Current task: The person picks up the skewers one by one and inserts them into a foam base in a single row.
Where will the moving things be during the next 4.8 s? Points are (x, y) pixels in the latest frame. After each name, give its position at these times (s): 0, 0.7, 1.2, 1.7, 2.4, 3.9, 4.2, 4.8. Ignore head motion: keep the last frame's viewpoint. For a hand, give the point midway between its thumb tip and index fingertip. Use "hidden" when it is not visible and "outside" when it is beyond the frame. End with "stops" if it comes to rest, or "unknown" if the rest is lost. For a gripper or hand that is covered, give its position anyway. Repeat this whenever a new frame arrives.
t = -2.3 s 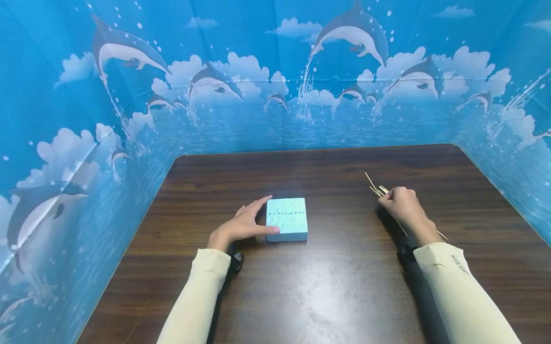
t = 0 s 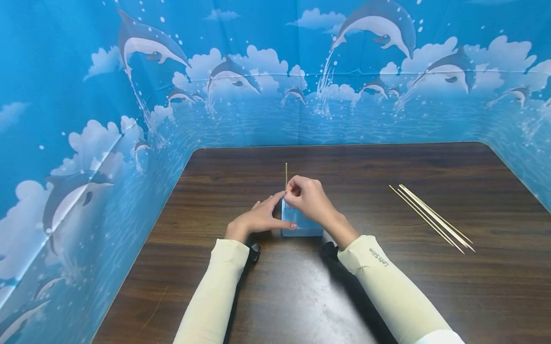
thin bamboo skewer: (423, 217) (418, 213) (416, 211) (416, 213) (382, 183) (288, 184) stops
right hand: (282, 195) (366, 183) (408, 206) (409, 214) (375, 182) (285, 192) (286, 192) (391, 179)

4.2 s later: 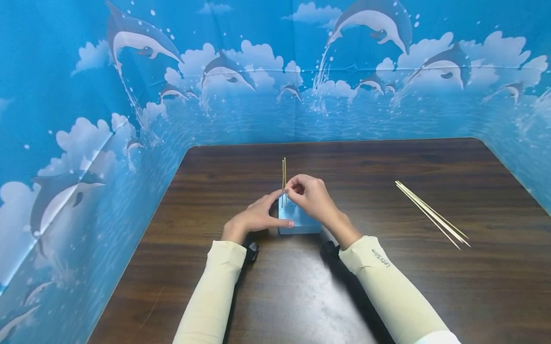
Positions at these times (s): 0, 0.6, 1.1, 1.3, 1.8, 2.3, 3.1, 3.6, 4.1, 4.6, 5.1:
thin bamboo skewer: (432, 209) hidden hidden hidden (430, 207) (429, 206) (350, 171) (308, 168) (293, 173) (291, 183) (291, 183)
right hand: (283, 190) (387, 176) (418, 196) (420, 198) (420, 205) (419, 202) (347, 171) (303, 172) (289, 176) (288, 190) (289, 189)

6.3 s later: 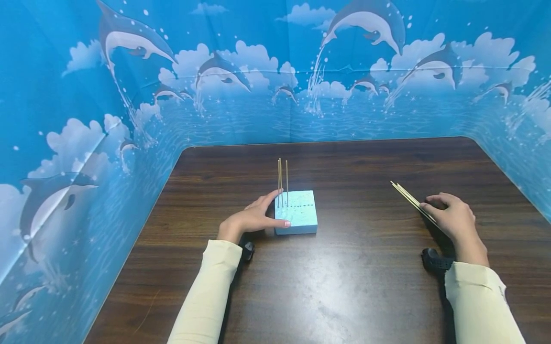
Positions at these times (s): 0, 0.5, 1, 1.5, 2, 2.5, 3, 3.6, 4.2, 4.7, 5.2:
thin bamboo skewer: (424, 212) (427, 210) (427, 211) (411, 186) (351, 166) (299, 169) (293, 174) (291, 183) stops
right hand: (420, 201) (420, 207) (418, 209) (403, 183) (347, 166) (295, 170) (289, 176) (287, 189) (318, 181) (389, 180) (411, 195)

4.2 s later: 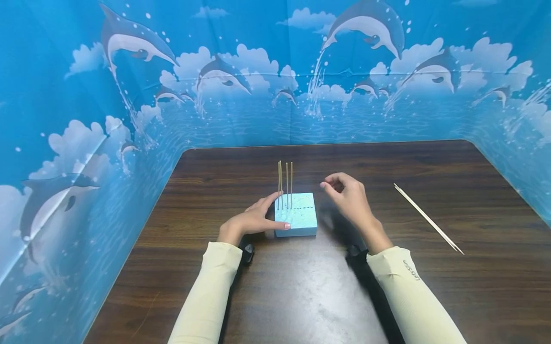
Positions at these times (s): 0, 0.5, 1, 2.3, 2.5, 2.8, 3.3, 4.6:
thin bamboo skewer: (428, 218) (428, 218) (428, 218) (419, 205) (400, 196) (356, 189) (308, 177) (295, 185)
right hand: (318, 183) (389, 183) (411, 197) (405, 197) (385, 187) (346, 178) (305, 171) (293, 185)

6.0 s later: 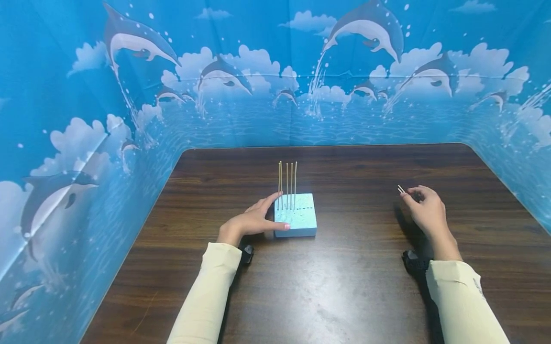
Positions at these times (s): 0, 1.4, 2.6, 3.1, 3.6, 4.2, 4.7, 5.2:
thin bamboo skewer: hidden (428, 217) (347, 174) (312, 176) (304, 180) (301, 185) stops
right hand: (401, 192) (417, 215) (344, 180) (308, 182) (301, 187) (298, 195) (337, 179) (405, 186)

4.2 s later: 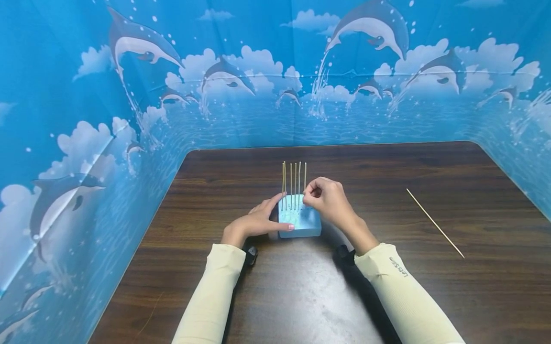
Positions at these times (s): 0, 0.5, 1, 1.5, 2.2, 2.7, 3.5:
thin bamboo skewer: (436, 223) (436, 223) (436, 223) (436, 223) (435, 218) (423, 201) (329, 171)
right hand: (302, 196) (341, 179) (411, 186) (420, 198) (421, 210) (410, 196) (325, 168)

